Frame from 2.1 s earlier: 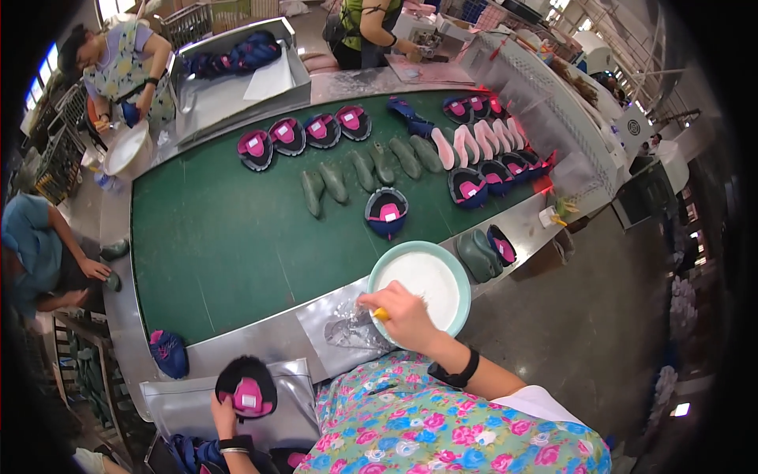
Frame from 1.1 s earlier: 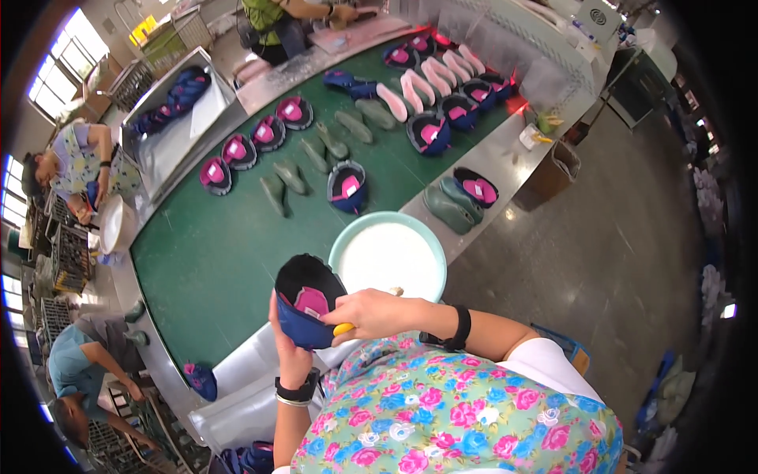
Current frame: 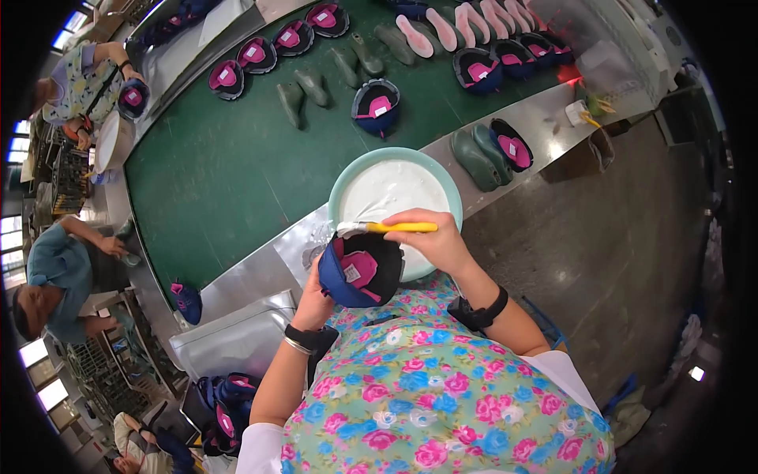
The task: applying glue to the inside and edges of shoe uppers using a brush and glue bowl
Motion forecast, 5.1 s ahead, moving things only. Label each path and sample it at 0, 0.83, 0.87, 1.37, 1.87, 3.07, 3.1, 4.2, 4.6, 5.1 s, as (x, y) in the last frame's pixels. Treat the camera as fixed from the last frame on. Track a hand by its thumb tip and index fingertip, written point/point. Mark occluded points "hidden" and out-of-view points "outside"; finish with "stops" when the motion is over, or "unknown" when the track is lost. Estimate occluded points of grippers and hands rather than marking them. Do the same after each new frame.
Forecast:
yellow-handled glue brush: (388, 226) (410, 202) (406, 201) (375, 209) (476, 192) (483, 215) (480, 209) (297, 269) (310, 297) (381, 240)
navy shoe upper with pink lining: (360, 269) (330, 243) (327, 246) (351, 265) (305, 155) (320, 149) stops
navy shoe upper with pink lining: hidden hidden hidden hidden hidden hidden hidden (257, 275) (294, 301) (303, 347)
left hand: (346, 281)/(334, 246) (305, 259)/(304, 241) (303, 258)/(307, 244) (323, 252)/(336, 248) (296, 181)/(287, 161) (275, 287)/(276, 283) (258, 300)/(258, 296) (243, 309)/(238, 280) (291, 320)/(266, 276) (296, 371)/(300, 351)
right hand: (396, 236)/(393, 223) (402, 203)/(408, 198) (398, 201)/(404, 195) (369, 206)/(374, 206) (480, 184)/(478, 185) (480, 207)/(477, 207) (478, 202)/(475, 202) (284, 273)/(281, 265) (309, 300)/(306, 291) (373, 243)/(380, 237)

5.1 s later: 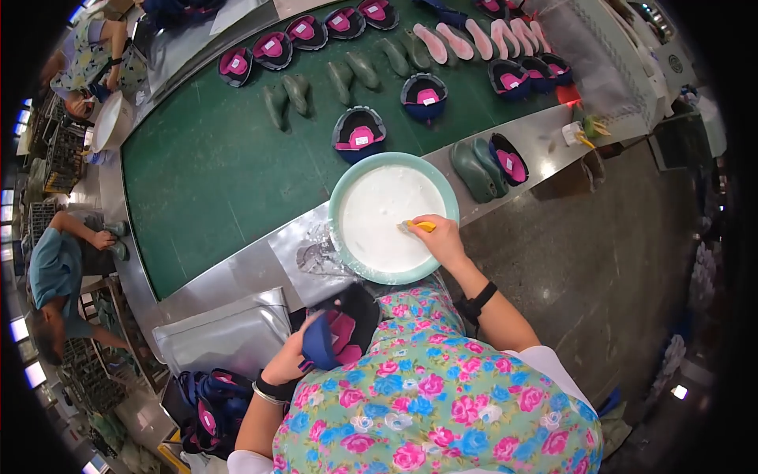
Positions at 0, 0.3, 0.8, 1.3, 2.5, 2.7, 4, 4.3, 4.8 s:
yellow-handled glue brush: (419, 225) (411, 222) (401, 230) (392, 251) (352, 243) (390, 219) (262, 288) (255, 300) (262, 295)
navy shoe upper with pink lining: (340, 329) (327, 285) (336, 263) (317, 243) (326, 274) (295, 231) (317, 140) stops
left hand: (331, 355)/(336, 334) (308, 298)/(300, 273) (322, 282)/(315, 250) (294, 269)/(289, 244) (291, 266)/(307, 267) (267, 241)/(271, 231) (266, 435)/(247, 442) (263, 417)/(264, 424) (232, 339)/(225, 341)
right hand: (413, 227)/(417, 222) (408, 227)/(410, 218) (395, 231)/(401, 228) (386, 250)/(394, 251) (352, 240)/(356, 237) (391, 214)/(394, 216) (244, 275)/(250, 281) (234, 286)/(241, 292) (253, 295)/(258, 293)

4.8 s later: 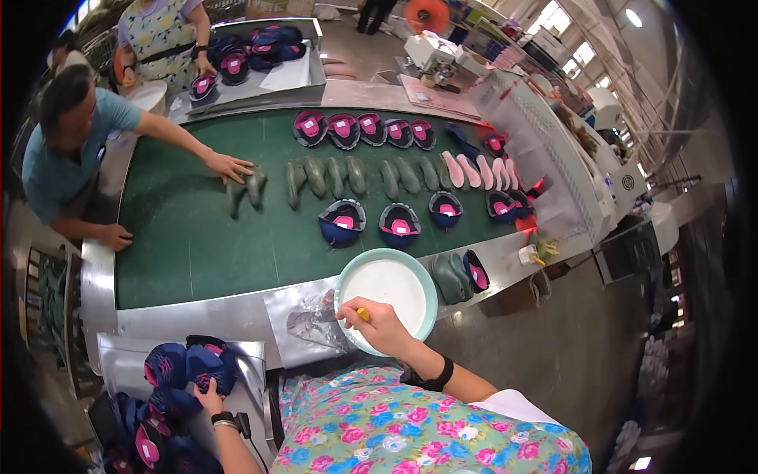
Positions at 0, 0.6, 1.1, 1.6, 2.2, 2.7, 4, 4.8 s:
yellow-handled glue brush: (353, 314) (307, 351) (327, 349) (404, 303) (402, 310) (404, 310) (558, 310) hidden
navy shoe upper with pink lining: (210, 367) (239, 345) (304, 325) (314, 359) (325, 379) (322, 369) (551, 295) hidden
left hand: (211, 378)/(198, 379) (232, 348)/(247, 342) (297, 357)/(285, 304) (302, 378)/(293, 344) (330, 397)/(327, 366) (310, 368)/(301, 344) (501, 213)/(503, 204) (457, 130)/(457, 126)
right hand: (347, 312)/(345, 314) (294, 356)/(282, 339) (321, 367)/(308, 338) (389, 305)/(390, 300) (398, 310)/(399, 307) (401, 310)/(403, 306) (551, 313)/(553, 307) (534, 245)/(536, 247)

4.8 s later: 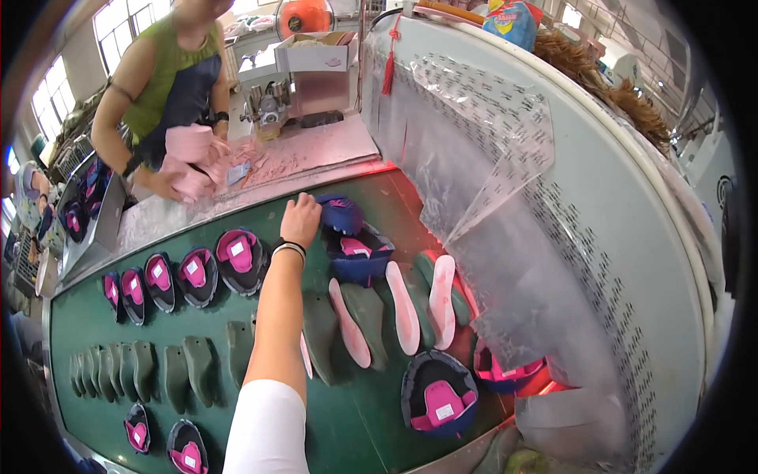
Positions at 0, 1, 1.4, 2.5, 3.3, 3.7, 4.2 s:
navy shoe upper with pink lining: (339, 214) (127, 354) (71, 346) stops
left hand: (314, 214)/(316, 204) (120, 377)/(124, 372) (128, 466)/outside unknown

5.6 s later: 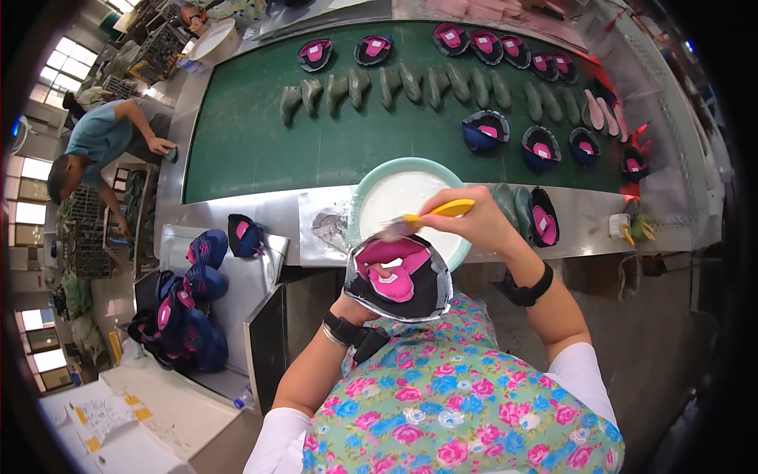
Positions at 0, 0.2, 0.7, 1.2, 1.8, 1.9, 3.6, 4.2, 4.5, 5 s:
yellow-handled glue brush: (424, 217) (429, 223) (390, 162) (454, 145) (278, 229) (275, 233) (405, 208) (374, 249) (386, 204) (365, 223)
navy shoe upper with pink lining: (398, 277) (384, 279) (395, 152) (457, 147) (471, 143) stops
navy shoe upper with pink lining: (245, 235) (245, 235) (245, 235) (245, 235) (279, 207) (284, 206) (349, 257) (339, 230) (324, 239) (339, 274)
left hand: (389, 272)/(399, 247) (344, 258)/(359, 249) (355, 178)/(348, 140) (230, 270)/(229, 276) (249, 227)/(249, 219) (249, 226)/(250, 217) (332, 255)/(332, 227) (314, 241)/(310, 210) (292, 238)/(304, 232) (300, 249)/(309, 259)
right hand: (428, 219)/(426, 213) (427, 208)/(434, 218) (378, 177)/(383, 159) (456, 152)/(451, 141) (282, 231)/(266, 208) (280, 234)/(263, 211) (405, 209)/(410, 204) (368, 242)/(379, 247) (382, 203)/(387, 200) (362, 221)/(369, 224)

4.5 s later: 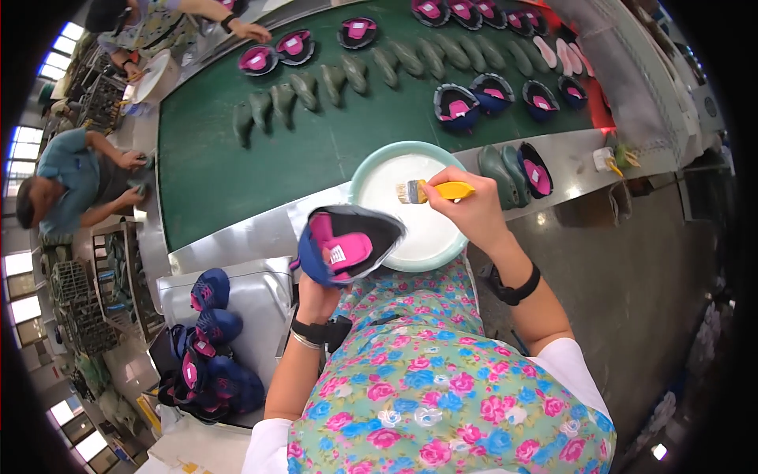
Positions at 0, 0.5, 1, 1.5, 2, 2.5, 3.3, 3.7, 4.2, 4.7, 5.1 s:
yellow-handled glue brush: (434, 191) (412, 217) (403, 145) (427, 100) (339, 175) (224, 285) (398, 225) (417, 219) (396, 213) (393, 246) (335, 215)
navy shoe upper with pink lining: (347, 244) (375, 276) (370, 141) (415, 110) (423, 108) (431, 107) stops
navy shoe upper with pink lining: (219, 326) (219, 326) (219, 326) (219, 326) (217, 325) (203, 293) (320, 319) (351, 292) (364, 262) (331, 237) (304, 266)
left hand: (324, 254)/(335, 243) (337, 264)/(352, 272) (363, 164)/(340, 124) (248, 321)/(232, 316) (218, 322)/(202, 316) (211, 308)/(215, 298) (322, 323)/(317, 287) (337, 316)/(334, 288) (346, 281)/(335, 252) (325, 262)/(304, 230) (284, 271)/(285, 255)
right hand: (430, 191)/(434, 187) (409, 215)/(416, 216) (394, 166)/(390, 146) (420, 101)/(417, 96) (327, 172)/(340, 174) (223, 298)/(213, 282) (379, 226)/(381, 215) (413, 223)/(416, 215) (397, 220)/(397, 211) (388, 242)/(395, 242) (334, 219)/(339, 213)

